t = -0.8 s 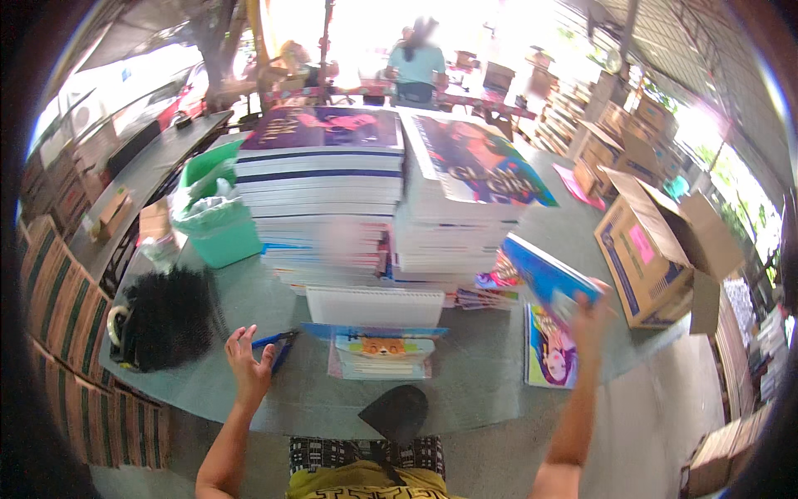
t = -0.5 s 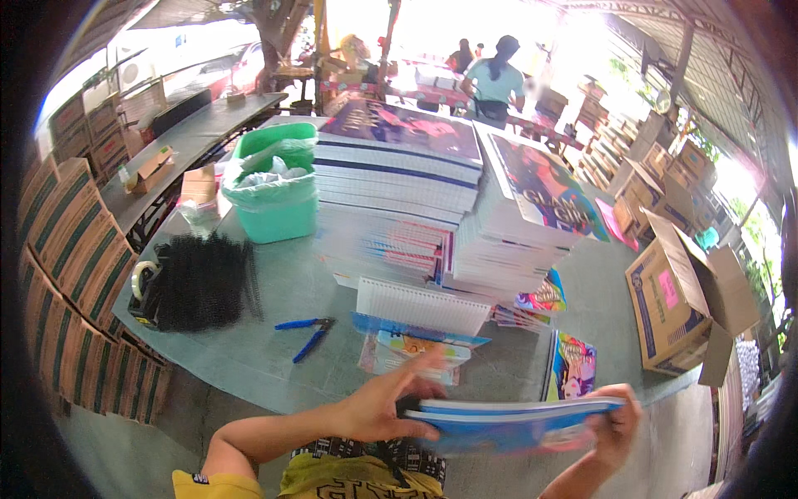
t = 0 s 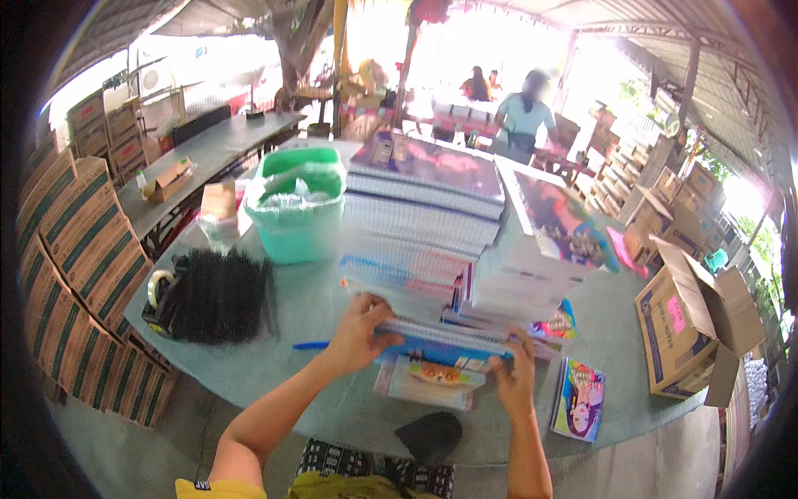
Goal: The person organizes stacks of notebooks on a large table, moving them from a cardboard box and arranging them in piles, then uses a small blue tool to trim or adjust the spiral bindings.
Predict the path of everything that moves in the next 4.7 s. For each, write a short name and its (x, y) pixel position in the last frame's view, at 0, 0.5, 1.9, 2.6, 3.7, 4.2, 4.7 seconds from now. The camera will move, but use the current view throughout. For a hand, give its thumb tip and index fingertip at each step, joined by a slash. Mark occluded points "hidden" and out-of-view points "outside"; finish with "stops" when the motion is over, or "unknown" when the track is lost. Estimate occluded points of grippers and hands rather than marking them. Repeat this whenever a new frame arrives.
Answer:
blue-backed notebook with colorful cover: (443, 348) (440, 351) (442, 345) (443, 342) (427, 355) (431, 351) (437, 352)
black rubber pad: (430, 435) (430, 435) (430, 435) (430, 435) (394, 387) (406, 387) (427, 391)
black spiral coil: hidden hidden (304, 370) (358, 333) (357, 336) (381, 326) (407, 332)
left hand: (402, 336)/(397, 307) (356, 325)/(346, 307) (372, 343)/(367, 337) (352, 343)/(351, 327) (375, 357)/(388, 334) (401, 360)/(409, 342) (423, 364)/(432, 351)
right hand: (491, 360)/(504, 342) (504, 343)/(507, 336) (386, 339)/(390, 326) (382, 338)/(389, 323) (450, 358)/(451, 351) (458, 357)/(460, 345) (476, 359)/(474, 351)

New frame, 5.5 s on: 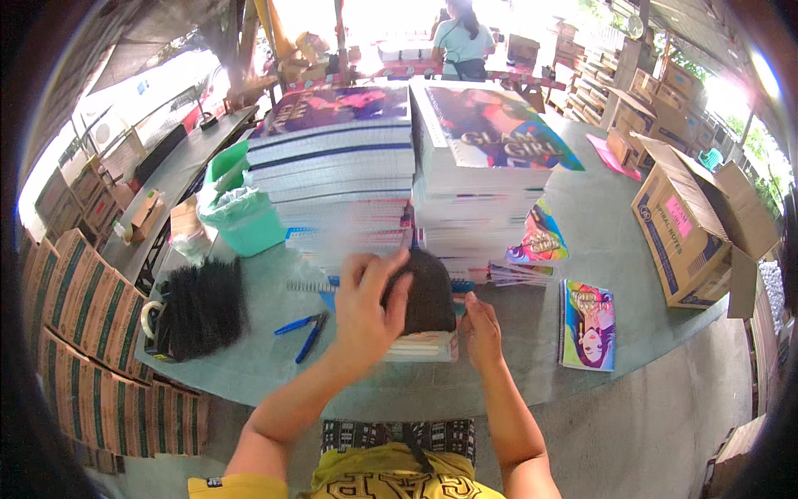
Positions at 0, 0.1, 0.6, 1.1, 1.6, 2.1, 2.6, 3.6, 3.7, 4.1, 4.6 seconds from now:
blue-backed notebook with colorful cover: (399, 303) (383, 303) (397, 312) (385, 301) (399, 301) (400, 298) (398, 298) (398, 296) (396, 296) (400, 308) (589, 326)
blue-handled pliers: (307, 331) (307, 331) (307, 331) (307, 331) (306, 333) (306, 323) (305, 321) (288, 335) (279, 302) (225, 209) (254, 261)
black rubber pad: (424, 292) (441, 338) (426, 395) stops
black spiral coil: (343, 287) (377, 285) (374, 302) (379, 287) (392, 280) (398, 277) (395, 278) (405, 279) (402, 282) (401, 310) (622, 331)
left hand: (425, 307)/(429, 282) (430, 328)/(433, 305) (431, 324)/(437, 300) (466, 312)/(464, 296) (309, 350)/(305, 331) (325, 330)/(331, 325) (324, 325)/(328, 326) (309, 344)/(316, 350) (309, 318)/(311, 323) (253, 210)/(257, 220) (263, 264)/(264, 268)
right hand: (473, 292)/(451, 296) (462, 297)/(446, 300) (445, 316)/(442, 306) (451, 311)/(448, 301) (337, 301)/(330, 279) (337, 290)/(316, 280) (337, 293)/(315, 285) (343, 298)/(341, 283) (342, 303)/(340, 289) (395, 323)/(380, 306) (624, 339)/(621, 328)

